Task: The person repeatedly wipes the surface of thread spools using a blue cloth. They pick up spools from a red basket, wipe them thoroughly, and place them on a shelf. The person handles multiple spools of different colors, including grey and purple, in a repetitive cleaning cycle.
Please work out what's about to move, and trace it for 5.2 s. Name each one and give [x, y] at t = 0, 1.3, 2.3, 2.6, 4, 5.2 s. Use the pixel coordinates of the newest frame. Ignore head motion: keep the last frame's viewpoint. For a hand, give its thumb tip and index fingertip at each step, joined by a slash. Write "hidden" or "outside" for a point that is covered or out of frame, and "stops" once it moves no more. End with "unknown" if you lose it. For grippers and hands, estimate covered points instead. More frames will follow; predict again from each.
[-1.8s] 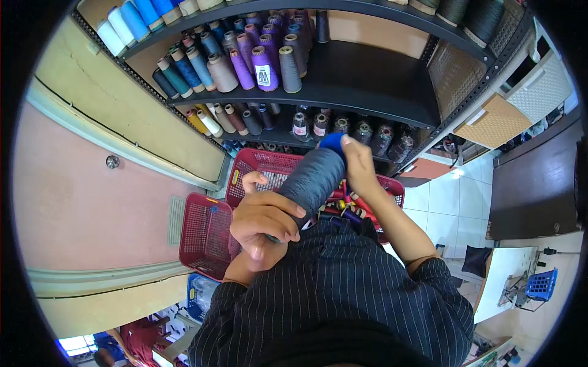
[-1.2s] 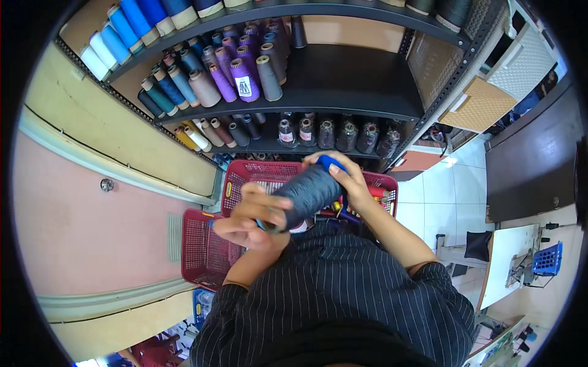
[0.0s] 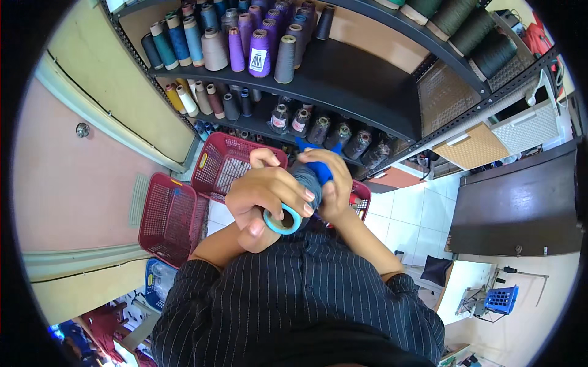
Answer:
grey thread spool with teal tip: [299, 191] [282, 205] [302, 250] [310, 251] [400, 271] [297, 166]
blue cloth: [321, 166] [334, 192] [354, 206] [357, 207] [365, 222] [346, 165]
left hand: [263, 225]/[278, 218] [327, 190]/[333, 172] [343, 227]/[331, 237] [333, 211]/[334, 209] [377, 293]/[377, 268] [242, 175]/[261, 178]
right hand: [327, 183]/[307, 160] [332, 177]/[331, 174] [372, 194]/[379, 171] [377, 207]/[379, 187] [379, 225]/[362, 218] [358, 167]/[339, 151]

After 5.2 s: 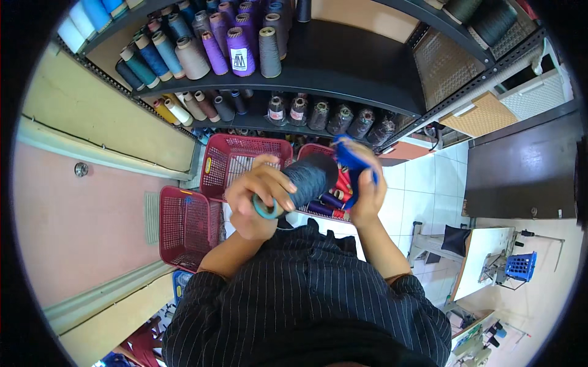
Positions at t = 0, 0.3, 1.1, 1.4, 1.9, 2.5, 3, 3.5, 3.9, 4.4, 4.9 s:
grey thread spool with teal tip: [301, 183] [267, 181] [223, 190] [211, 190] [212, 198] [232, 186] [237, 209] [242, 163] [225, 206] [241, 191] [248, 169]
blue cloth: [354, 168] [288, 171] [260, 186] [258, 168] [240, 167] [290, 161] [279, 146] [299, 148] [252, 161] [276, 176] [321, 155]
left hand: [245, 206]/[266, 200] [223, 259]/[250, 220] [172, 255]/[213, 232] [221, 236]/[212, 215] [179, 262]/[208, 237] [222, 227]/[218, 207] [231, 241]/[248, 207] [213, 174]/[233, 169] [221, 221]/[235, 222] [210, 238]/[227, 226] [202, 157]/[206, 146]
right hand: [367, 170]/[344, 152] [284, 160]/[274, 151] [258, 166]/[251, 162] [254, 151]/[246, 155] [245, 175]/[241, 160] [306, 140]/[285, 147] [243, 158]/[245, 176] [293, 141]/[279, 142] [274, 137]/[237, 141] [268, 161]/[256, 178] [342, 136]/[313, 123]

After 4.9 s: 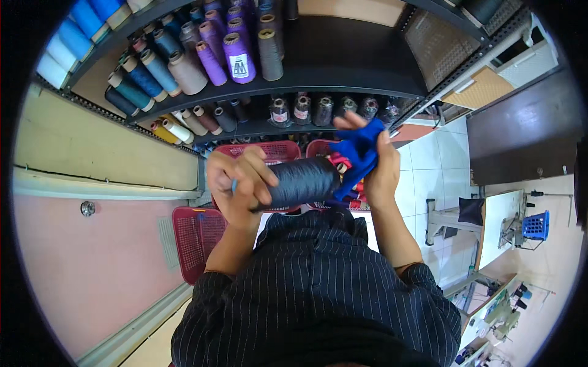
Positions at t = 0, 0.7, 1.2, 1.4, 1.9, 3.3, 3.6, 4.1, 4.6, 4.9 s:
grey thread spool with teal tip: [294, 183] [428, 187] [452, 207] [440, 176] [374, 140] [295, 9] stops
blue cloth: [358, 154] [424, 179] [396, 207] [394, 190] [406, 102] [406, 89] stops
left hand: [240, 179]/[241, 165] [417, 195]/[400, 151] [413, 254]/[417, 232] [393, 237]/[398, 215] [315, 126]/[321, 136] [314, 34]/[294, 25] [315, 35]/[296, 25] [316, 32]/[292, 24] [320, 88]/[303, 71] [288, 160]/[279, 145]
right hand: [376, 133]/[341, 123] [414, 151]/[384, 160] [385, 191]/[366, 183] [370, 175]/[363, 177] [410, 85]/[410, 81] [294, 31]/[304, 18] [295, 30]/[306, 17] [303, 33]/[318, 11] [326, 110]/[341, 79] [384, 191]/[408, 175]

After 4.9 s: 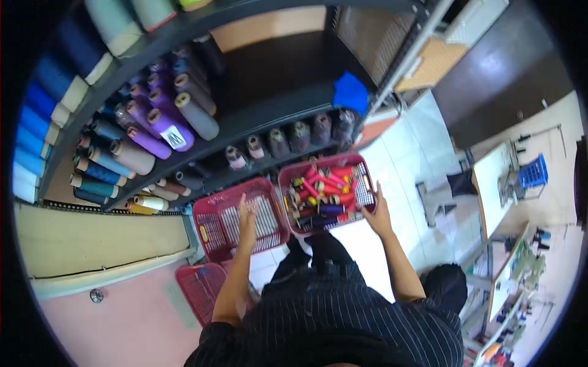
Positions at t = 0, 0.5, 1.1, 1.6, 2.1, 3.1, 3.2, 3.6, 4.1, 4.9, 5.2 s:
blue cloth: [350, 93] [350, 93] [350, 93] [350, 93] [350, 93] [350, 93] [350, 93] [350, 93] [350, 93] [346, 94] [332, 137]
grey thread spool with pink tip: hidden [307, 219] [307, 219] [307, 219] [307, 219] [315, 223] [319, 227] [361, 192] [345, 193] [238, 231] [233, 233]
left hand: [253, 209]/[242, 195] [278, 217]/[265, 202] [322, 232]/[310, 229] [329, 236]/[317, 231] [313, 239]/[311, 231] [307, 228]/[305, 232] [309, 236]/[308, 241] [342, 226]/[346, 231] [334, 183]/[333, 177] [214, 224]/[227, 212] [204, 226]/[221, 214]
right hand: [359, 207]/[380, 183] [374, 220]/[393, 200] [379, 225]/[382, 208] [353, 227]/[353, 222] [324, 222]/[323, 219] [325, 216]/[330, 210] [330, 219]/[340, 210] [359, 204]/[365, 190] [374, 175]/[366, 166] [354, 112]/[349, 104] [342, 136]/[339, 124]

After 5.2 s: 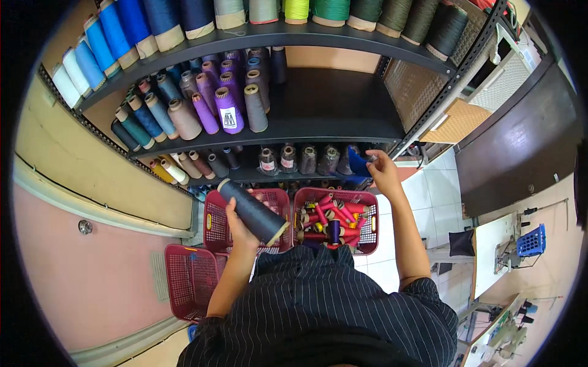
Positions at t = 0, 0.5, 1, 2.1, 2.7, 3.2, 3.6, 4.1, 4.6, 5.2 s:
blue cloth: [359, 162] [313, 192] [316, 190] [294, 203] [293, 221] [318, 231] [365, 230] [402, 287] [398, 288] [369, 263]
grey thread spool with pink tip: [254, 213] [269, 213] [266, 223] [244, 210] [265, 217] [303, 256] [372, 287] [410, 323] [421, 323] [377, 322]
left hand: [232, 197]/[250, 193] [245, 190]/[285, 178] [252, 198]/[296, 197] [229, 184]/[254, 181] [259, 233]/[249, 192] [312, 280]/[300, 234] [366, 302]/[367, 308] [407, 323]/[401, 318] [417, 334]/[411, 326] [373, 332]/[370, 333]
right hand: [367, 163]/[367, 153] [333, 171]/[335, 156] [351, 152]/[348, 139] [308, 204]/[314, 197] [286, 224]/[275, 193] [324, 240]/[294, 226] [376, 233]/[350, 229] [404, 293]/[384, 280] [401, 294]/[389, 283] [375, 257]/[365, 261]

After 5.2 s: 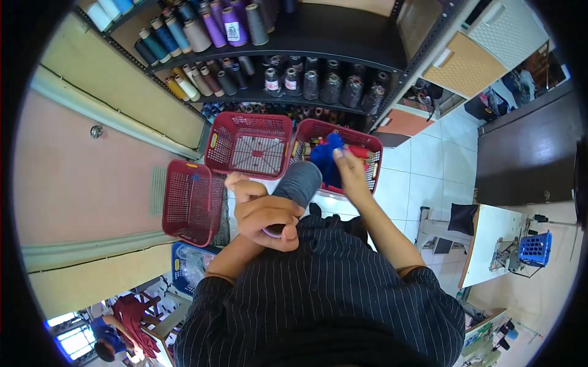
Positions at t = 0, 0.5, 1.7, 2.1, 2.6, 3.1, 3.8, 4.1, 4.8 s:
blue cloth: [328, 159] [258, 165] [229, 162] [241, 132] [292, 103] [314, 88] [329, 91] [326, 81] [316, 111]
grey thread spool with pink tip: [292, 193] [231, 209] [185, 190] [207, 142] [274, 101] [294, 83] [306, 74] [303, 91] [314, 93]
left hand: [296, 222]/[291, 221] [238, 255]/[224, 249] [181, 231]/[168, 210] [192, 164]/[219, 155] [265, 123]/[280, 123] [305, 81]/[299, 93] [274, 79]/[289, 96] [298, 85]/[308, 104] [280, 86]/[302, 98]
right hand: [335, 152]/[326, 158] [272, 158]/[253, 164] [232, 162]/[224, 161] [242, 136]/[235, 128] [295, 102]/[286, 99] [314, 90]/[301, 79] [339, 77]/[318, 84] [320, 95]/[309, 90] [324, 112]/[314, 109]

